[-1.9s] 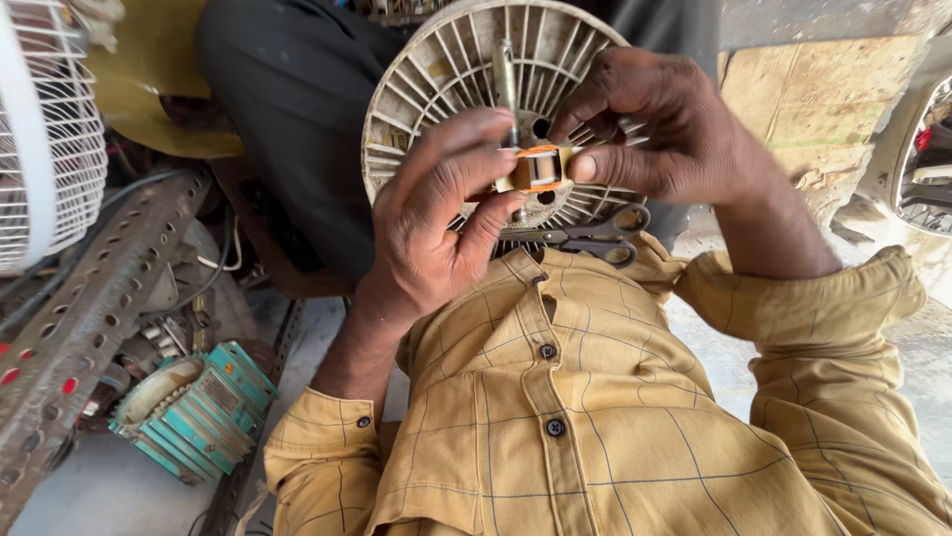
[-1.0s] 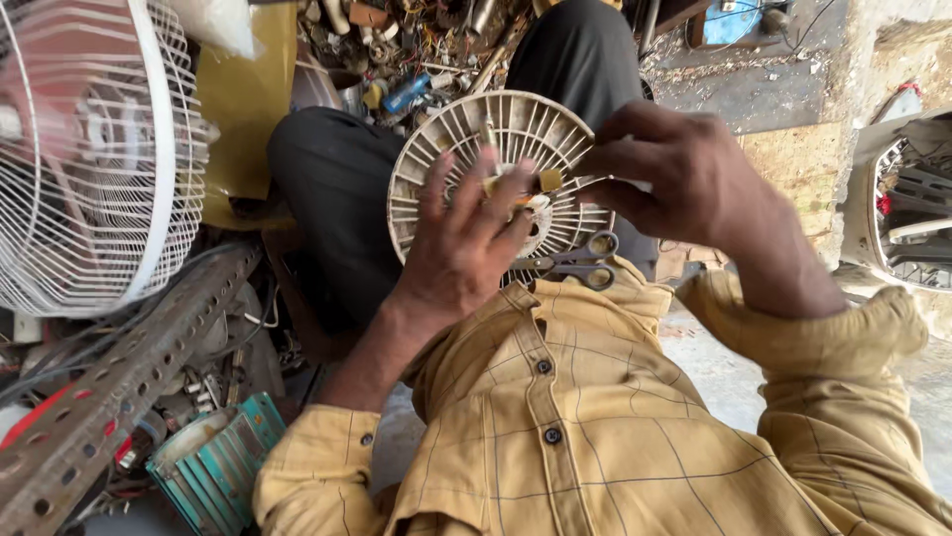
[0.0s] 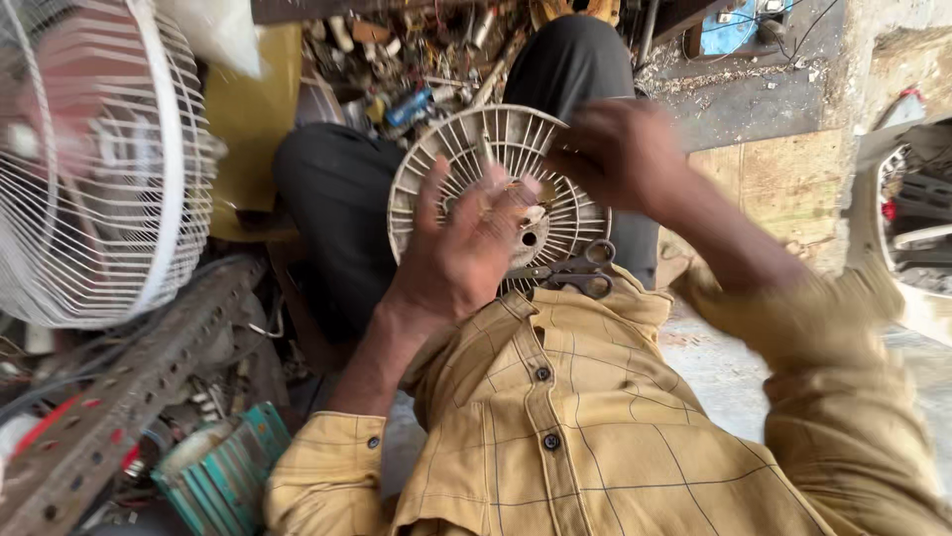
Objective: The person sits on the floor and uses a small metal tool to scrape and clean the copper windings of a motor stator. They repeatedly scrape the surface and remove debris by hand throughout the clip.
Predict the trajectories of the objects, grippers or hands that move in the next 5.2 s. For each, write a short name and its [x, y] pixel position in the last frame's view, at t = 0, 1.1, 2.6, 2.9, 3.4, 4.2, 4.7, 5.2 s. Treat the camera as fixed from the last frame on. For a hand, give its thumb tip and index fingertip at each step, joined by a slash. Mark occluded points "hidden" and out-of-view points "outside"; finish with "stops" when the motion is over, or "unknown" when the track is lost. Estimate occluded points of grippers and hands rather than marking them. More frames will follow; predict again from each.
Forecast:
motor stator with metal shaft: [518, 195] [512, 197] [499, 203] [512, 200] [488, 202] [515, 197] [507, 202] [481, 204]
left hand: [512, 232]/[511, 207] [490, 207]/[487, 186] [475, 134]/[473, 129] [519, 194]/[524, 190] [512, 177]/[510, 174] [514, 229]/[509, 217] [494, 153]/[494, 144] [508, 180]/[508, 166]
right hand: [553, 163]/[561, 159] [552, 228]/[550, 218] [521, 100]/[530, 94] [558, 258]/[546, 246] [519, 224]/[535, 211] [571, 185]/[575, 185] [562, 264]/[546, 256] [521, 222]/[517, 216]

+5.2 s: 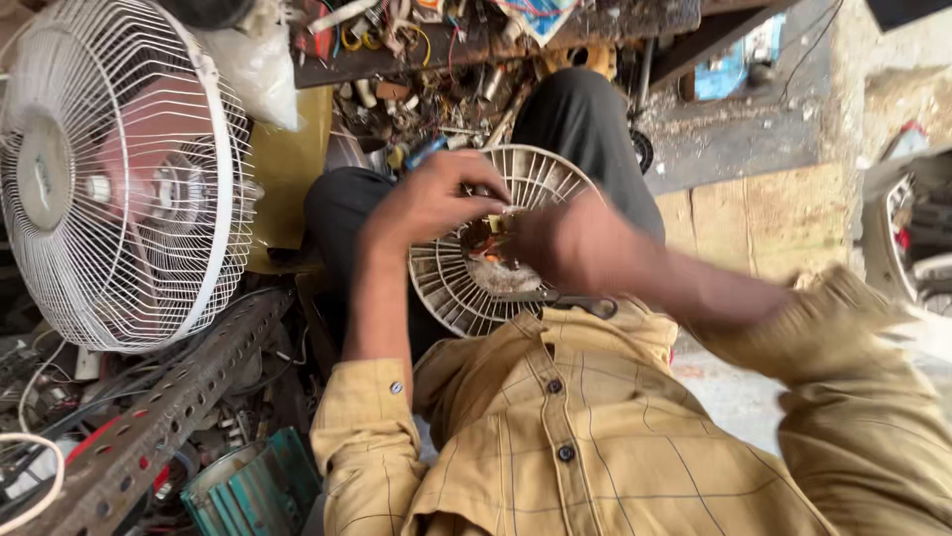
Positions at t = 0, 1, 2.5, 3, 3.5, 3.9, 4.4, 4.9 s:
motor stator with metal shaft: [492, 234] [513, 224] [516, 225] [519, 222] [523, 224] [499, 231] [513, 228] [517, 223]
left hand: [517, 211]/[517, 199] [489, 243]/[483, 237] [493, 194]/[493, 186] [525, 262]/[519, 258] [510, 236]/[517, 242] [516, 198]/[499, 187] [511, 165]/[495, 159] [497, 233]/[497, 230]
right hand: [530, 250]/[526, 244] [529, 150]/[538, 146] [526, 145]/[526, 139] [549, 187]/[567, 184] [566, 245]/[563, 238] [529, 210]/[515, 202] [534, 143]/[534, 136] [535, 166]/[544, 158]

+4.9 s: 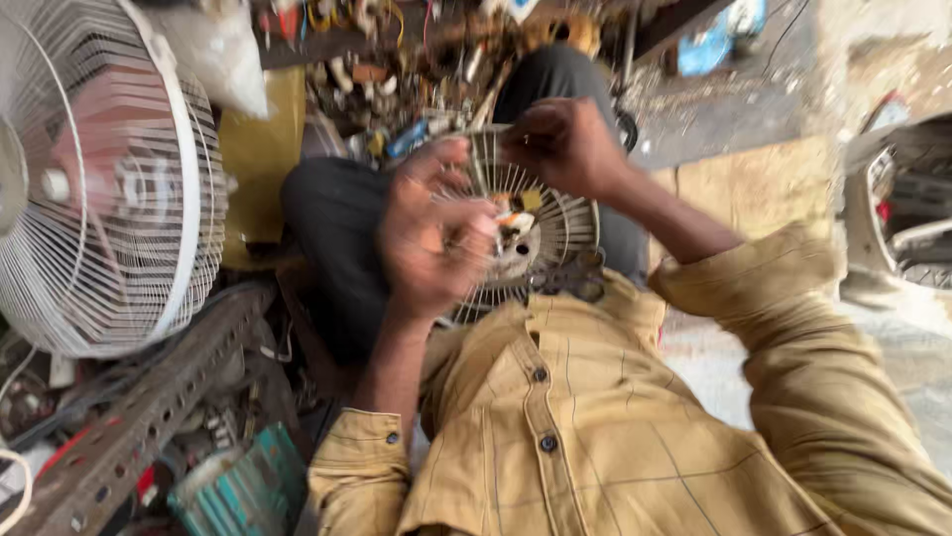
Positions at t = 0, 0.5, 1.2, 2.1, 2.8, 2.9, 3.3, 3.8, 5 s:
thin copper wire: hidden [544, 212] [520, 240] hidden hidden hidden hidden hidden hidden
left hand: [481, 219]/[481, 216] [507, 246]/[510, 232] [494, 180]/[494, 174] [503, 243]/[498, 230] [480, 213]/[477, 206] [499, 156]/[483, 148] [510, 247]/[503, 233] [516, 211]/[500, 168] [482, 186]/[477, 154]
right hand: [518, 149]/[528, 140] [569, 224]/[559, 223] [555, 251]/[565, 258] [527, 169]/[535, 162] [512, 144]/[517, 133] [497, 122]/[511, 114] [542, 168]/[546, 166] [552, 236]/[545, 230] [559, 264]/[531, 257]

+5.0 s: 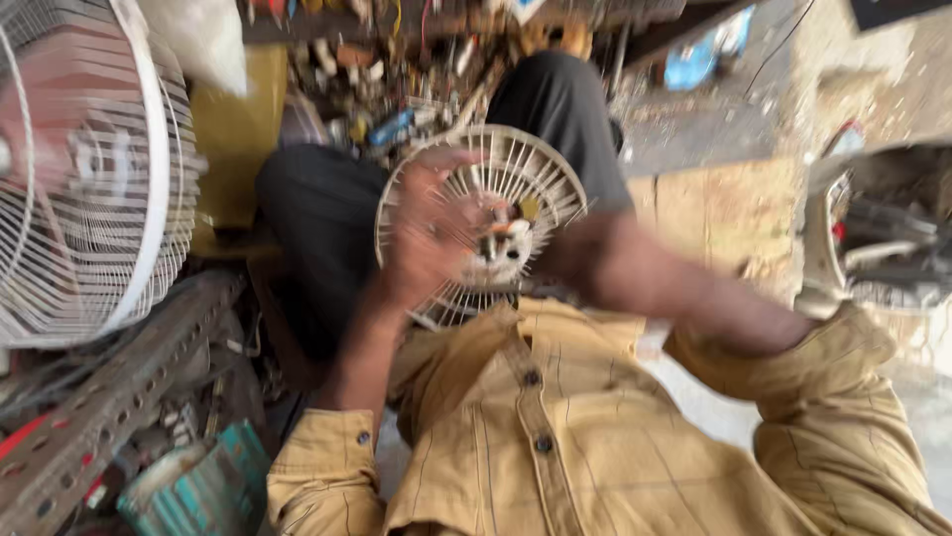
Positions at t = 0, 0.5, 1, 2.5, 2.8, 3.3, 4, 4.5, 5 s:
motor stator with metal shaft: [498, 214] [478, 217] [486, 211] [457, 196] [468, 203] [494, 216] [494, 216] [500, 211] [504, 223]
left hand: [477, 189]/[474, 156] [495, 189]/[494, 180] [481, 236]/[456, 166] [444, 207]/[442, 183] [451, 210]/[449, 187] [475, 162]/[470, 155] [501, 149]/[486, 153] [483, 225]/[480, 219] [506, 246]/[501, 235]
right hand: [548, 271]/[520, 263] [520, 240]/[517, 237] [501, 137]/[505, 133] [469, 174]/[457, 173] [474, 180]/[472, 179] [487, 153]/[493, 143] [506, 121]/[509, 118] [522, 147]/[523, 137] [550, 166]/[559, 160]

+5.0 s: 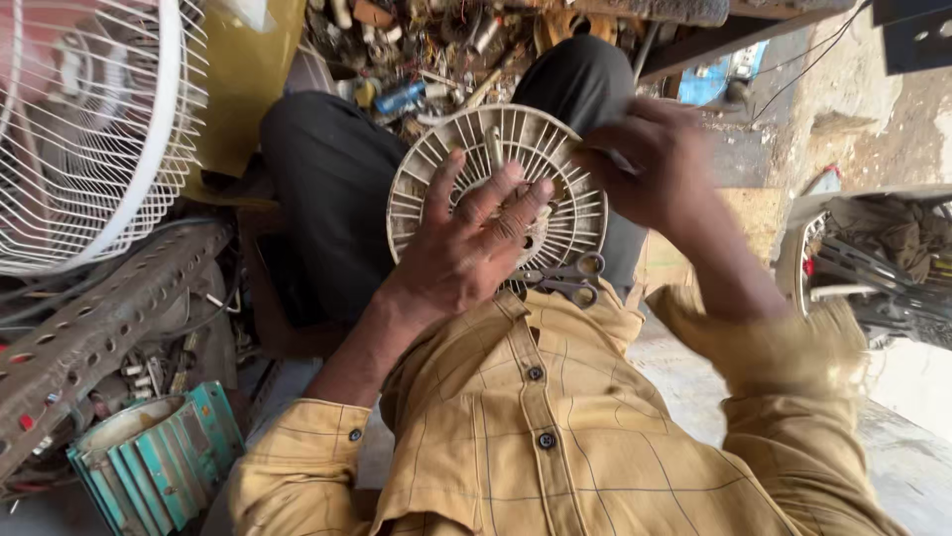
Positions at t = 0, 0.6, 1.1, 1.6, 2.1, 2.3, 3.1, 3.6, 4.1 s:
motor stator with metal shaft: [516, 208] [522, 203] [524, 201] [506, 198] [509, 195] [523, 196] [467, 188] [456, 181] [498, 189]
left hand: [514, 232]/[511, 220] [539, 228]/[543, 206] [527, 177]/[531, 154] [520, 170]/[512, 167] [531, 146]/[517, 138] [501, 174]/[492, 156] [459, 223]/[476, 204] [461, 131]/[451, 120] [483, 230]/[486, 220]
right hand: [568, 159]/[579, 153] [576, 161]/[586, 162] [554, 249]/[569, 240] [530, 236]/[542, 233] [549, 120]/[548, 121] [557, 238]/[565, 230] [528, 198]/[521, 188] [472, 117]/[477, 96] [548, 146]/[543, 135]

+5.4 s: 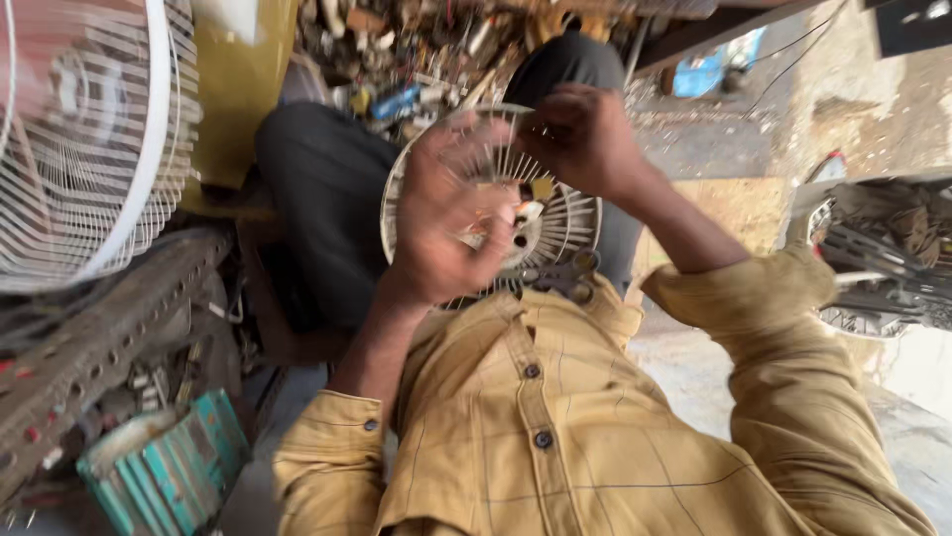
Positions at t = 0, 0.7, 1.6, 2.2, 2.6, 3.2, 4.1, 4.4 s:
motor stator with metal shaft: [515, 195] [506, 198] [509, 196] [511, 197] [507, 193] [506, 194] [515, 208] [508, 215]
left hand: [504, 206]/[504, 210] [490, 131]/[485, 122] [526, 236]/[526, 197] [507, 175]/[495, 161] [532, 150]/[508, 140] [534, 144]/[512, 134] [511, 242]/[520, 211] [509, 247]/[494, 190]
right hand: [532, 135]/[546, 135] [528, 100]/[538, 93] [543, 256]/[536, 250] [559, 216]/[581, 204] [534, 117]/[544, 118] [537, 117]/[531, 116] [554, 204]/[552, 204] [519, 162]/[528, 160]

